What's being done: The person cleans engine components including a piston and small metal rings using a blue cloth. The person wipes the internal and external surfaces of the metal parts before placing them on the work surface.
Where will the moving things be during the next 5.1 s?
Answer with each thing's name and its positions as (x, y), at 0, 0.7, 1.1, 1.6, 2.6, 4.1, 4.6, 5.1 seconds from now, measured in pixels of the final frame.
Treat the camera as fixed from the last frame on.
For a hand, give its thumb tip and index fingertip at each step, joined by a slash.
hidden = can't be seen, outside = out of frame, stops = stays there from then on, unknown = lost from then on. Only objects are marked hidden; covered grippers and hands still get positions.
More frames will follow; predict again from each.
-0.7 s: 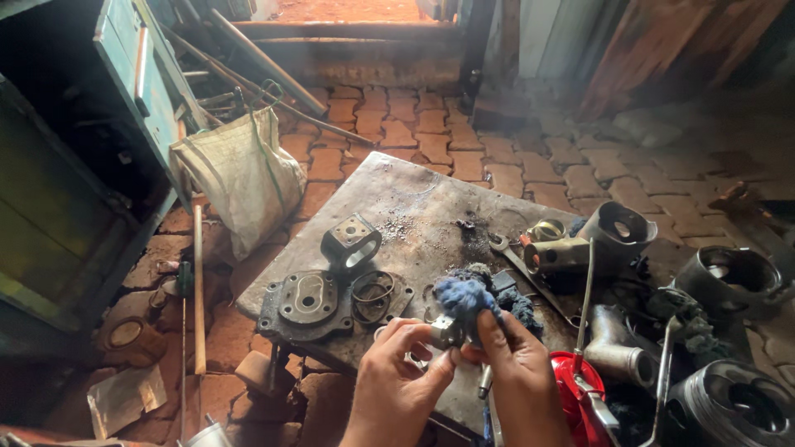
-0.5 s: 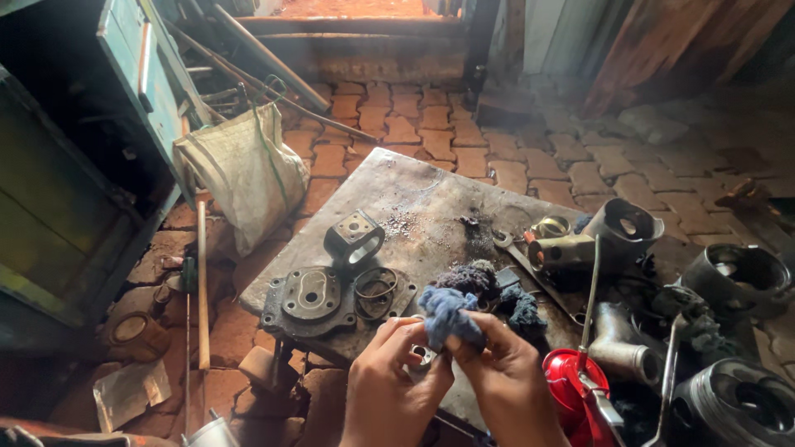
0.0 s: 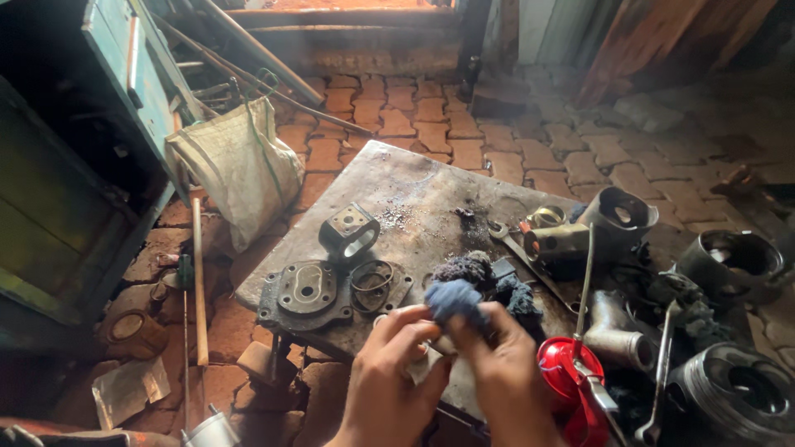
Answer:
blue cloth: (455, 304) (463, 301) (456, 309) (513, 288) (406, 317) hidden hidden (461, 357)
small metal ring bushing: (429, 348) (433, 343) (425, 338) (428, 369) (446, 357) stops
left hand: (444, 363)/(439, 331) (446, 367)/(436, 350) (437, 360)/(426, 340) (427, 388)/(426, 364) (403, 322)/(418, 323) (411, 380)/(410, 324) (423, 405)/(421, 357) (443, 341)/(441, 343)
right hand: (454, 321)/(450, 314) (469, 308)/(455, 316) (448, 314)/(442, 311) (501, 300)/(500, 292) (420, 361)/(425, 320) outside/(440, 431) unknown

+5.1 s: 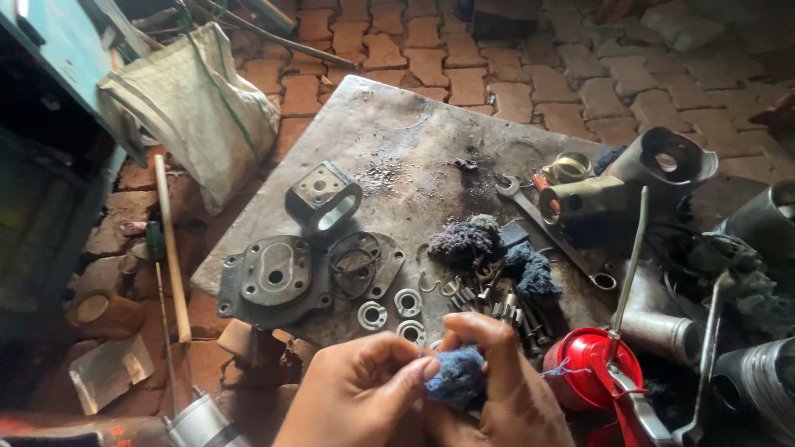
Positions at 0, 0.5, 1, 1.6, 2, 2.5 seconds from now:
blue cloth: (455, 377) (416, 443) (480, 421) (678, 394) (674, 410) (674, 410)
left hand: (429, 369)/(428, 368) (411, 422)/(388, 318) outside/(407, 349) outside/(422, 339) (377, 369)/(367, 316) (388, 373)/(383, 344)
right hand: (425, 403)/(457, 321) (429, 446)/(423, 409) (489, 445)/(494, 401) (695, 363)/(746, 325) (438, 424)/(460, 369) (424, 395)/(441, 357)

